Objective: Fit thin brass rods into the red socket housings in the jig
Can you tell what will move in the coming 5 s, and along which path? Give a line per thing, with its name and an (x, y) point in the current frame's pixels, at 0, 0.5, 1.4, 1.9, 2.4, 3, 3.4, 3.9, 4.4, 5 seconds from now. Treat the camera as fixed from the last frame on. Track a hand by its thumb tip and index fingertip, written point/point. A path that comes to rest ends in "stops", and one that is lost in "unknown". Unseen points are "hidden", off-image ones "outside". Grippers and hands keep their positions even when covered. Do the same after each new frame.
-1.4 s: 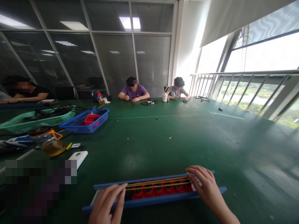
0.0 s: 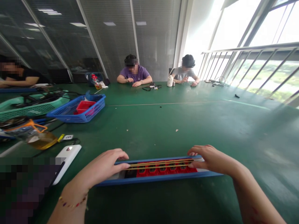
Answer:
thin brass rod: (160, 162) (160, 162) (154, 144) (157, 149) stops
thin brass rod: (160, 164) (160, 164) (160, 164) (156, 164) (166, 148) (157, 154) stops
thin brass rod: (160, 167) (160, 167) (160, 167) (160, 167) (160, 167) (160, 167) (160, 167) (158, 166) (159, 147) (159, 150)
left hand: (129, 164)/(129, 161) (129, 165)/(127, 171) (129, 146)/(129, 148) (134, 152)/(134, 153) (134, 151)/(134, 152) (122, 144)/(124, 143) (130, 165)/(129, 167) (130, 168)/(129, 170) (129, 149)/(128, 152) (136, 152)/(136, 155)
right hand: (192, 165)/(189, 157) (190, 165)/(188, 161) (198, 154)/(193, 143) (196, 159)/(193, 160) (201, 147)/(196, 148) (191, 150)/(186, 153) (189, 148)/(184, 151) (188, 147)/(183, 148) (196, 145)/(191, 144) (189, 152)/(182, 144)

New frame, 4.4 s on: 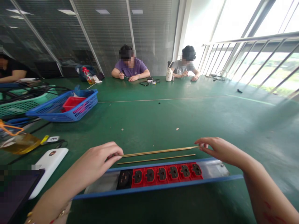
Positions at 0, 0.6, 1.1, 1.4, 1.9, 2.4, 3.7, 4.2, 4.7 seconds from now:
thin brass rod: (154, 152) (154, 152) (157, 155) (157, 156) (159, 154) (158, 171) (157, 170) (157, 166) (151, 150)
thin brass rod: (156, 159) (156, 159) (157, 157) (157, 157) (159, 156) (158, 173) (157, 176) stops
thin brass rod: (158, 151) (158, 153) (157, 156) (157, 156) (159, 154) (158, 172) (157, 173) (155, 174) (155, 174)
left hand: (121, 156)/(121, 158) (131, 156)/(131, 160) (128, 159)/(130, 158) (127, 159)/(130, 161) (121, 159)/(123, 161) (114, 177)/(114, 179) (118, 174)/(116, 177) (116, 165)/(115, 168) (99, 159)/(100, 151)
right hand: (202, 148)/(195, 145) (192, 155)/(185, 146) (188, 151)/(185, 153) (191, 152)/(186, 154) (204, 154)/(200, 158) (205, 168)/(199, 167) (203, 168)/(199, 167) (204, 167)/(200, 165) (211, 165)/(205, 155)

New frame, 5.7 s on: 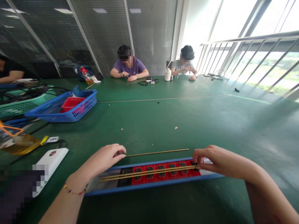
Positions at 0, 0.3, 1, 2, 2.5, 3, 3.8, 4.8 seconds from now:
thin brass rod: (154, 152) (154, 153) (154, 153) (154, 153) (154, 153) (154, 153) (153, 153) (155, 167)
thin brass rod: (155, 173) (155, 173) (155, 173) (156, 172) (156, 149) (154, 148) (153, 152) (155, 165)
thin brass rod: (155, 171) (155, 171) (164, 154) (153, 155) (154, 154) (154, 154) (153, 154) (155, 170)
left hand: (125, 155)/(126, 155) (126, 163)/(123, 167) (115, 158)/(114, 156) (117, 177)/(115, 182) (119, 153)/(118, 155) (126, 151)/(126, 155) (121, 159)/(125, 158) (113, 176)/(116, 175)
right hand: (200, 164)/(197, 165) (200, 163)/(197, 166) (208, 150)/(199, 147) (188, 149)/(183, 149) unknown

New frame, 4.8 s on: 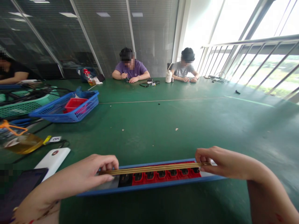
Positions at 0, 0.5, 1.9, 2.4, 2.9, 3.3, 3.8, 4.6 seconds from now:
thin brass rod: (156, 168) (157, 171) (156, 172) (156, 172) (156, 172) (156, 172) (155, 170) (164, 147)
thin brass rod: (156, 166) (157, 168) (157, 158) (148, 142) (151, 143) (153, 144) stops
left hand: (114, 175)/(117, 174) (119, 175)/(119, 176) (114, 156)/(117, 151) (113, 146)/(113, 143) (124, 146)/(124, 148) (125, 149)/(128, 151) unknown
right hand: (205, 167)/(203, 167) (203, 170)/(199, 166) (202, 167)/(200, 164) (203, 168)/(200, 166) (200, 164)/(197, 166) (198, 162)/(201, 170) (197, 160)/(200, 166) (203, 146)/(198, 147)

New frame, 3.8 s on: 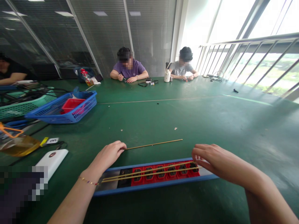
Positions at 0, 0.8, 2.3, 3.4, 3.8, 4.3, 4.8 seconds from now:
thin brass rod: (154, 170) (162, 147) (157, 148) (157, 149) stops
thin brass rod: (152, 144) (153, 145) (155, 148) (156, 147) (154, 148) (153, 149) (155, 150)
thin brass rod: (155, 174) (155, 174) (155, 174) (163, 148) (156, 152) stops
right hand: (196, 159)/(198, 165) (201, 145)/(196, 146) (188, 155)/(186, 156) (198, 152)/(199, 157) (179, 152)/(180, 153) (174, 148)/(174, 149) (188, 147)/(182, 148)

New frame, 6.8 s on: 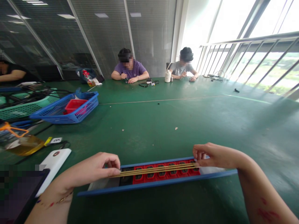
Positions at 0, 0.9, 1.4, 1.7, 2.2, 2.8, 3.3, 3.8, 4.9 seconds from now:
thin brass rod: (156, 169) (155, 170) (155, 170) (155, 170) (152, 166) (168, 142) (160, 147) (157, 148) (157, 146)
thin brass rod: (156, 167) (152, 157) (151, 145) (157, 146) (157, 148) (158, 147) (158, 148) (157, 147) (157, 144)
left hand: (121, 172)/(118, 174) (103, 155)/(109, 149) (115, 147)/(117, 144) (126, 146)/(127, 147) (127, 150)/(127, 152) stops
right hand: (198, 164)/(197, 162) (198, 164)/(199, 165) (201, 165)/(200, 167) (201, 163)/(201, 166) (199, 152)/(196, 157) (210, 137)/(204, 138) (193, 145)/(193, 147) (186, 145)/(186, 147) (201, 167)/(201, 169)

